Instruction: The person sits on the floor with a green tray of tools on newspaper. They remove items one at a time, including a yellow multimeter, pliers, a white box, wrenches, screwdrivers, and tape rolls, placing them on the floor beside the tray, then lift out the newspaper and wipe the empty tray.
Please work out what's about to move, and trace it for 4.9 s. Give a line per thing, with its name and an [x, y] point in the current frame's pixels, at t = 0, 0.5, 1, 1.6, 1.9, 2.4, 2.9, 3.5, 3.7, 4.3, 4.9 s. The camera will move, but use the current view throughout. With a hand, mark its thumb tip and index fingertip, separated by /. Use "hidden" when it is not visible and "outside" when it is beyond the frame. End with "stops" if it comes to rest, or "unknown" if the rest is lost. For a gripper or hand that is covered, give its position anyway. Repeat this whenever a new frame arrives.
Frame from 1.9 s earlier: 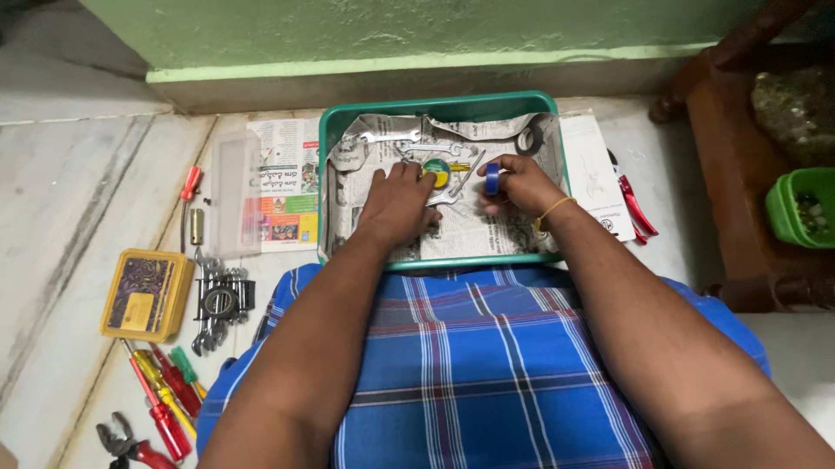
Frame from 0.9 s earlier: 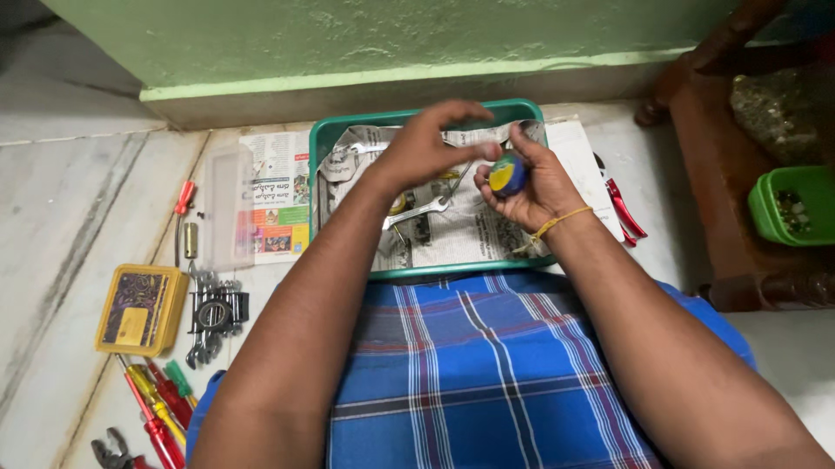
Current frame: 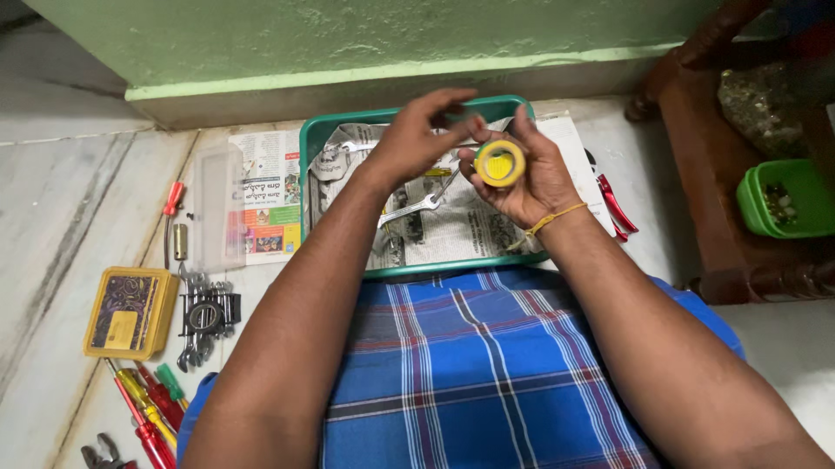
green tape roll with yellow label: [498, 164] [509, 150] [529, 133] [529, 136] [529, 135] [531, 133] [534, 132] [535, 130] [533, 125] [522, 145] [478, 233]
yellow tape roll: [500, 163] [510, 152] [530, 137] [531, 140] [531, 139] [532, 138] [535, 136] [535, 134] [532, 129] [523, 156] [498, 250]
bunch of wrenches and yellow screwdriver: [437, 171] [426, 164] [386, 141] [377, 128] [419, 144] [408, 116] [447, 144] [431, 139] [426, 146] [413, 107] [399, 188]
left hand: [476, 127]/[472, 94] [422, 189]/[420, 173] [388, 157]/[375, 133] [380, 138]/[370, 133] [421, 162]/[413, 139] [421, 123]/[414, 125] [449, 168]/[445, 142] [441, 160]/[432, 145] [433, 173]/[416, 163] [429, 124]/[424, 131] [440, 197]/[437, 199]
right hand: [525, 106]/[483, 140] [529, 98]/[501, 125] [550, 86]/[523, 112] [551, 87]/[522, 115] [551, 87]/[524, 115] [554, 83]/[522, 112] [558, 80]/[526, 110] [573, 74]/[527, 107] [566, 74]/[525, 100] [563, 79]/[508, 113] [494, 212]/[471, 201]

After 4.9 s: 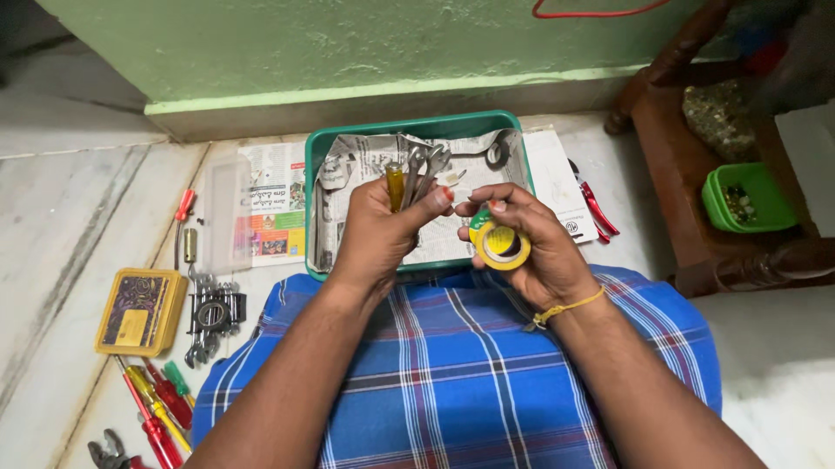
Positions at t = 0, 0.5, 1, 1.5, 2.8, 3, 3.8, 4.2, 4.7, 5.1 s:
blue tape roll: hidden hidden hidden hidden hidden hidden [462, 233] [252, 224] [118, 418] [127, 421]
green tape roll with yellow label: [484, 224] [496, 210] [495, 209] [500, 207] [504, 198] [491, 220] [448, 234] [243, 224] hidden hidden
yellow tape roll: [502, 244] [512, 228] [507, 225] [512, 222] [508, 211] [489, 227] [436, 238] [226, 239] [105, 427] [110, 431]
bunch of wrenches and yellow screwdriver: [412, 177] [365, 139] [297, 142] [265, 166] [111, 417] [113, 416] [123, 413] stops
left hand: [449, 191]/[445, 194] [366, 150]/[373, 157] [310, 127]/[312, 113] [260, 113]/[269, 150] [117, 419]/[125, 421] [126, 369]/[104, 370] [466, 259]/[457, 209] [279, 240]/[256, 207] [149, 421]/[108, 411] [153, 402]/[104, 402]
right hand: [499, 207]/[477, 197] [511, 190]/[490, 182] [516, 181]/[488, 184] [531, 171]/[495, 186] [533, 175]/[507, 190] [521, 179]/[484, 198] [521, 174]/[423, 202] [485, 186]/[464, 203] [479, 194]/[472, 207] [498, 184]/[496, 191]

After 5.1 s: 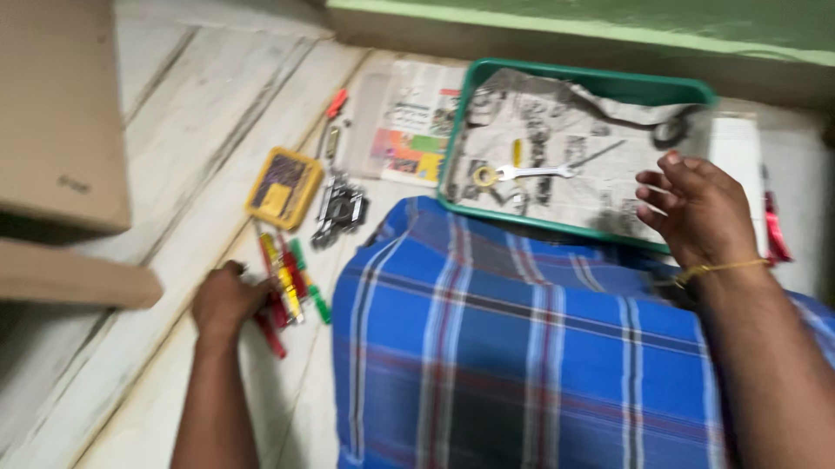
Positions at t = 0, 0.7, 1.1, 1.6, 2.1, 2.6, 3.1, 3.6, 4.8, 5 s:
blue tape roll: [262, 288] [297, 290] stops
yellow tape roll: [248, 294] [264, 303] stops
small flat metal piece: [513, 194] [534, 187] [547, 182] [611, 173] hidden hidden hidden hidden hidden hidden
small whitish tape roll: [484, 176] [484, 176] [484, 176] [484, 176] [484, 176] [484, 176] [484, 176] [484, 176] [317, 169] [270, 258]
left hand: [276, 283]/[239, 272] [518, 200]/[505, 179] [539, 198]/[549, 171] [577, 125]/[581, 111] [516, 182]/[522, 173] [514, 166]/[503, 143] [392, 17]/[391, 30] [436, 114]/[426, 110] [325, 181]/[302, 161] [277, 267]/[254, 255]
right hand: [675, 157]/[667, 166] [718, 144]/[703, 156] [697, 148]/[681, 162] [640, 176]/[630, 181] [629, 180]/[623, 187] [630, 181]/[624, 189] [627, 181]/[621, 188] [626, 181]/[622, 190] [631, 183]/[624, 184] [626, 178]/[622, 183]

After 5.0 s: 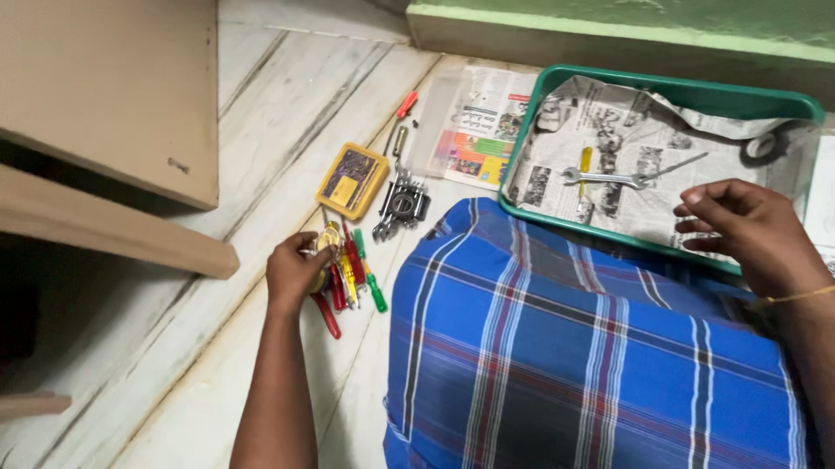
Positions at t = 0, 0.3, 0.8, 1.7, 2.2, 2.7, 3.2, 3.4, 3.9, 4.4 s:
small whitish tape roll: [327, 241] [341, 256] stops
silver open-ended wrench: [604, 179] [604, 179] [604, 179] [565, 128] [338, 207] [326, 251] hidden hidden hidden hidden
small yellow screwdriver: [584, 163] [584, 163] [584, 163] [580, 119] [342, 214] [335, 250] hidden hidden hidden hidden
thin metal screwdriver shaft: [675, 167] [675, 167] [675, 167] [675, 167] [675, 167] [675, 167] [675, 167] [675, 167] [673, 165] [717, 87]
left hand: [333, 251]/[314, 238] [347, 219]/[321, 200] [585, 182]/[567, 154] [574, 147]/[566, 141] [344, 234]/[337, 248] [338, 275]/[323, 280] [406, 165]/[383, 161] [594, 132]/[575, 109] [637, 181]/[633, 168] [680, 127]/[679, 135]
right hand: [694, 197]/[689, 203] [695, 200]/[689, 201] [688, 198]/[687, 204] [677, 203]/[677, 209] [723, 184]/[717, 183] [695, 196]/[701, 200] [728, 182]/[723, 184] [810, 165]/[796, 176] [806, 150]/[788, 161] [789, 165]/[770, 182]

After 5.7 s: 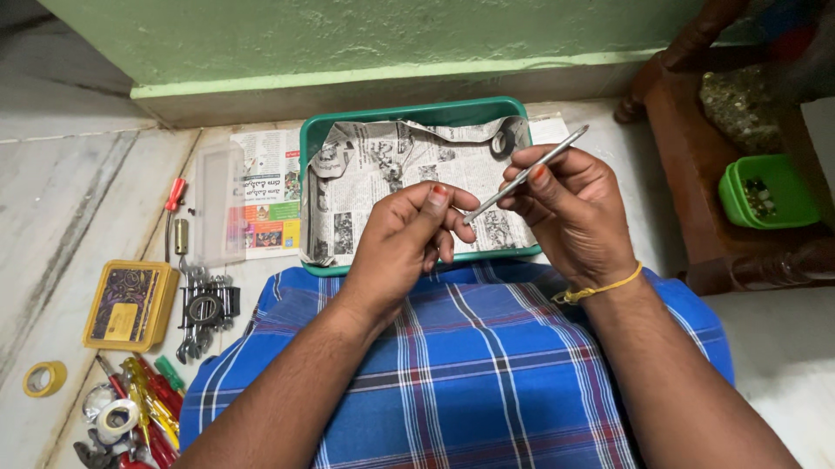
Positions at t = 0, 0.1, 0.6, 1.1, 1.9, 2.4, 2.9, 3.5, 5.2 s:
thin metal screwdriver shaft: [526, 175] [527, 174] [527, 178] [525, 189] [530, 173] [518, 173] [520, 166] [221, 210] [192, 355]
left hand: [443, 187]/[476, 206] [445, 188]/[476, 209] [466, 217]/[467, 226] [462, 215]/[468, 235] [474, 217]/[472, 241] [454, 199]/[463, 244] [485, 226]/[471, 232] [246, 196]/[250, 180] [477, 260]/[467, 219]
right hand: [538, 171]/[522, 160] [539, 170]/[523, 159] [528, 183]/[519, 173] [517, 199]/[521, 188] [560, 157]/[531, 174] [538, 166]/[526, 175] [532, 167]/[529, 174] [489, 180]/[481, 185] unknown

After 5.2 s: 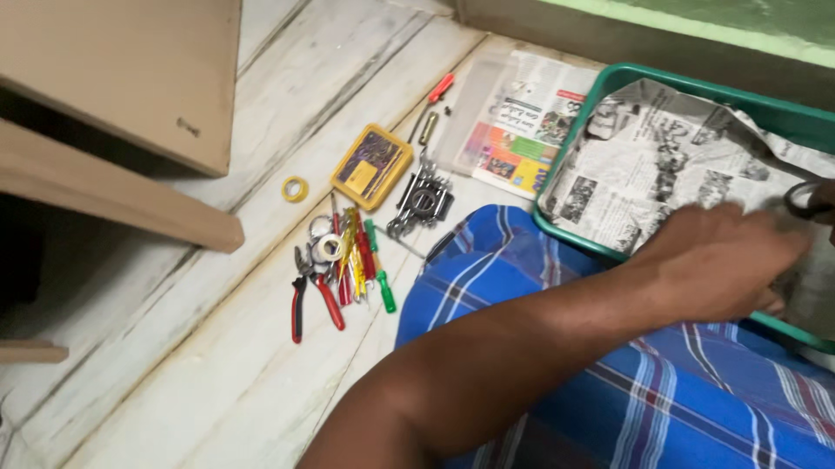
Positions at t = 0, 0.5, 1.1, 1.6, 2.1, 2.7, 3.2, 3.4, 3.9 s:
black tape roll: hidden [760, 247] hidden hidden [411, 255] stops
newspaper tray liner: [698, 182] [698, 182] [698, 182] [698, 182] [721, 199] [731, 195] [738, 191] [734, 192] [714, 185]
left hand: [769, 308]/[785, 256] [734, 255]/[744, 217] [420, 245]/[398, 229] [584, 110]/[548, 76] [567, 168]/[561, 164] [652, 161]/[632, 157] [670, 137]/[672, 139] [639, 181]/[666, 142] [654, 196]/[605, 150]

